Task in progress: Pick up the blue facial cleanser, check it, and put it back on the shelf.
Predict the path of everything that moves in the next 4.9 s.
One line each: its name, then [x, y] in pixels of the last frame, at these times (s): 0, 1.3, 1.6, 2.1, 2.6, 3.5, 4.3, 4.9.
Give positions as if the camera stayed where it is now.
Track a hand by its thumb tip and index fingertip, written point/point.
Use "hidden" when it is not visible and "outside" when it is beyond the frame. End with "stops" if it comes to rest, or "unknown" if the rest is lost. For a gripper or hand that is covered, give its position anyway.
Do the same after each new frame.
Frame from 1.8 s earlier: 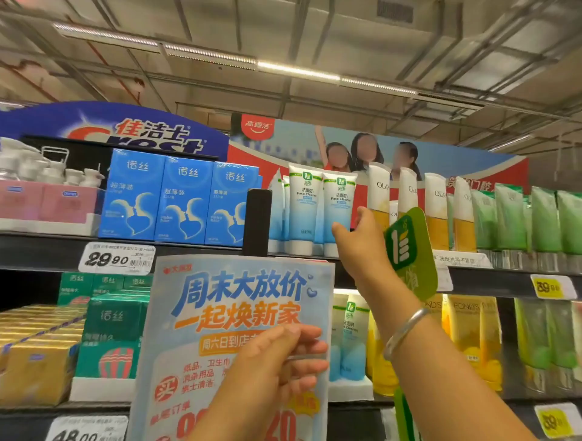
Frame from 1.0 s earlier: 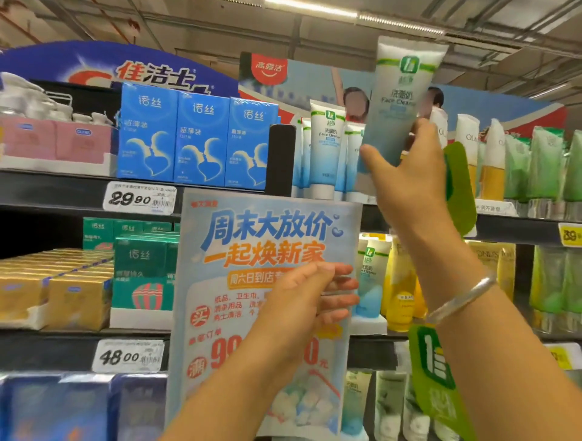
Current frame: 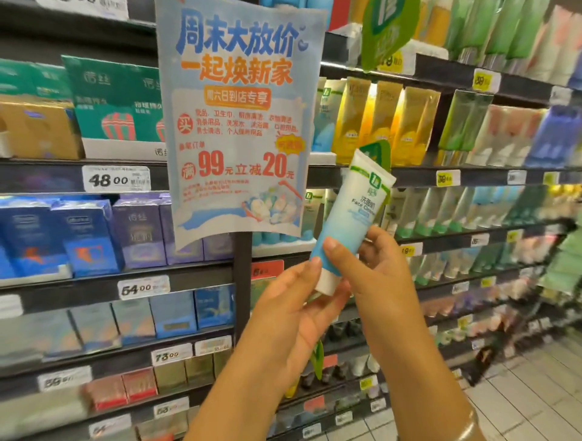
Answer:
blue and white facial cleanser tube: [351, 221] [379, 268] [386, 268] [387, 275] [378, 276] [378, 274] [375, 285] [382, 274]
left hand: [320, 259]/[337, 255] [380, 310]/[372, 291] [375, 304]/[374, 294] [379, 316]/[375, 306] [366, 318]/[381, 310] [363, 315]/[372, 306] [378, 329]/[353, 293] [393, 325]/[365, 298]
right hand: [323, 242]/[339, 220] [386, 270]/[355, 257] [390, 269]/[360, 251] [393, 269]/[363, 250] [387, 276]/[367, 259] [391, 269]/[354, 256] [376, 274]/[348, 267] [398, 262]/[364, 243]

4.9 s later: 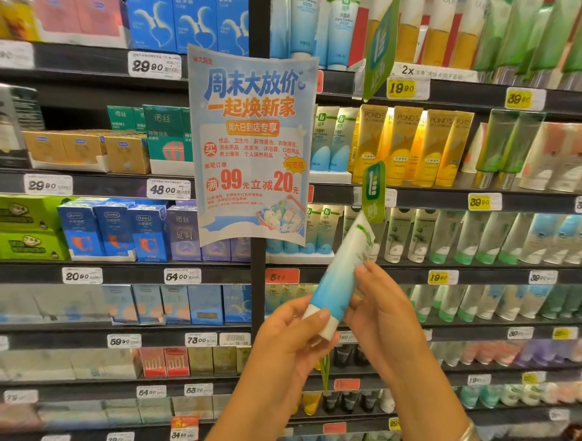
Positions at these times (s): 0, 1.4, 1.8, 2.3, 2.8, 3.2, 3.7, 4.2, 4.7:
blue and white facial cleanser tube: [340, 277] [348, 195] [334, 97] [344, 16] [342, 10] [337, 19] stops
blue and white facial cleanser tube: [304, 27] [304, 27] [304, 27] [304, 27] [305, 17] [302, 23] [308, 8] outside [311, 31]
left hand: [333, 320]/[329, 299] [351, 247]/[336, 228] [320, 147]/[317, 127] [309, 47]/[309, 42] [311, 34]/[304, 14] [311, 46]/[295, 28] [319, 33]/[306, 14] outside [327, 50]/[326, 37]
right hand: [354, 269]/[337, 251] [362, 204]/[348, 184] [326, 107]/[328, 94] [330, 23]/[334, 11] [324, 22]/[340, 5] [325, 26]/[341, 14] [326, 47]/[342, 33] [329, 35]/[350, 13] [329, 13]/[323, 13]

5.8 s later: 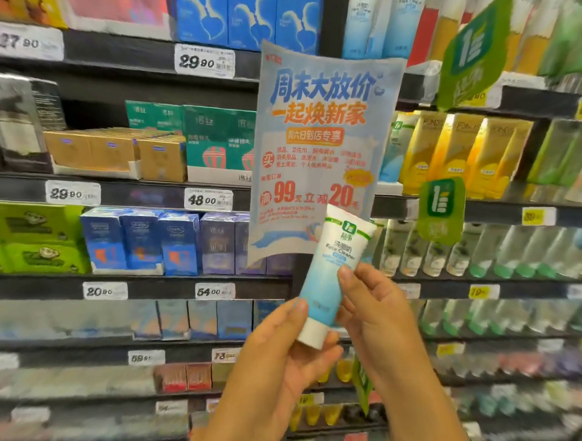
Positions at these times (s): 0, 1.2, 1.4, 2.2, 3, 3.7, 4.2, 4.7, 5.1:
blue and white facial cleanser tube: [332, 275] [473, 306] [472, 322] [464, 317] [453, 339] [453, 340] [456, 335] [446, 332] [432, 332]
left hand: [312, 311]/[330, 307] [465, 358]/[461, 344] [476, 371]/[443, 342] [456, 371]/[442, 347] [456, 403]/[428, 362] [447, 405]/[429, 368] [444, 384]/[471, 388] [422, 374]/[407, 338] [422, 383]/[404, 341]
right hand: [337, 272]/[323, 259] [469, 304]/[458, 281] [465, 310]/[446, 287] [466, 320]/[427, 290] [463, 347]/[417, 314] [464, 333]/[423, 306] [454, 323]/[434, 301] [457, 323]/[421, 301] [426, 320]/[407, 300]

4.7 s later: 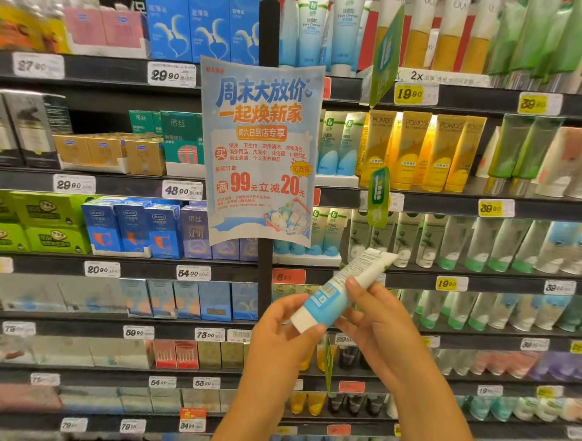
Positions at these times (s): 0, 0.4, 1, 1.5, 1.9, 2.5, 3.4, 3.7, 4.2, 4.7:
blue and white facial cleanser tube: [342, 291] [338, 294] [328, 285] [326, 295] [313, 306] [283, 295] [329, 119] [359, 46] outside [317, 4]
left hand: [322, 327]/[313, 297] [322, 334]/[310, 300] [309, 321]/[309, 301] [307, 331]/[325, 324] [292, 328]/[322, 324] [257, 339]/[280, 331] [336, 182]/[318, 155] [362, 109]/[349, 74] [367, 45]/[357, 16] [332, 35]/[318, 22]
right hand: [348, 282]/[333, 269] [337, 286]/[330, 271] [348, 271]/[328, 261] [336, 281]/[323, 274] [322, 282]/[310, 279] [296, 279]/[284, 281] [330, 123]/[335, 100] [353, 44]/[371, 12] outside outside

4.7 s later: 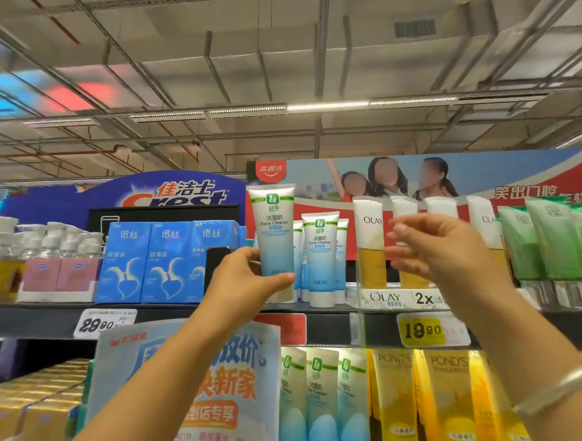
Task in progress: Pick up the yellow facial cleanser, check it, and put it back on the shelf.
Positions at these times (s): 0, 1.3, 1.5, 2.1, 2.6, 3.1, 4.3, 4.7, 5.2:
blue and white facial cleanser tube: [276, 242] [278, 254] [277, 255] [278, 270] stops
yellow and white Olay cleanser tube: [370, 247] [369, 243] [371, 238] [424, 207] [483, 396] outside hidden hidden hidden
left hand: [296, 271]/[280, 257] [294, 278]/[263, 257] [290, 277]/[264, 259] [296, 253]/[285, 236] [371, 400]/[390, 426] outside unknown
right hand: [393, 226]/[387, 223] [354, 274]/[375, 262] [359, 262]/[375, 257] [392, 238]/[413, 212] outside/[470, 400] outside unknown

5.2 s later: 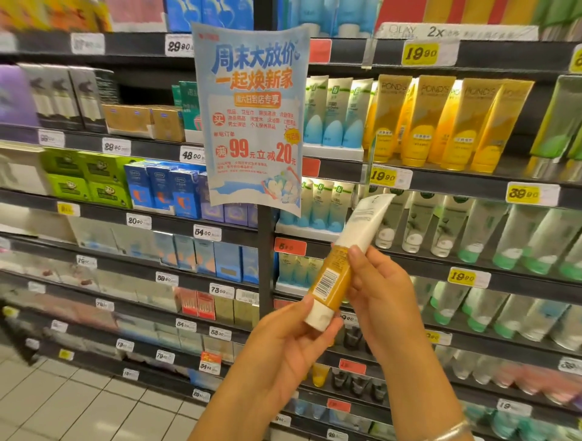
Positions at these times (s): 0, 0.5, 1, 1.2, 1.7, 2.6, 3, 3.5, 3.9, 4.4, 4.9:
yellow and white Olay cleanser tube: [347, 260] [332, 262] [307, 276] [292, 282] [301, 283] [306, 287] [306, 282] [302, 274] [300, 293] [386, 312] [470, 282]
left hand: [320, 305]/[337, 302] [303, 308]/[312, 299] [276, 321]/[302, 323] [266, 329]/[280, 315] [270, 324]/[292, 324] [286, 329]/[276, 293] [283, 325]/[274, 291] [270, 320]/[283, 308] [275, 312]/[297, 317] [365, 352]/[375, 346] [439, 344]/[440, 312]
right hand: [350, 251]/[333, 242] [338, 254]/[322, 242] [312, 265]/[302, 252] [295, 268]/[282, 265] [312, 271]/[294, 256] [312, 271]/[305, 266] [312, 270]/[305, 258] [312, 268]/[304, 251] [314, 274]/[307, 269] [401, 296]/[391, 288] [468, 281]/[465, 260]

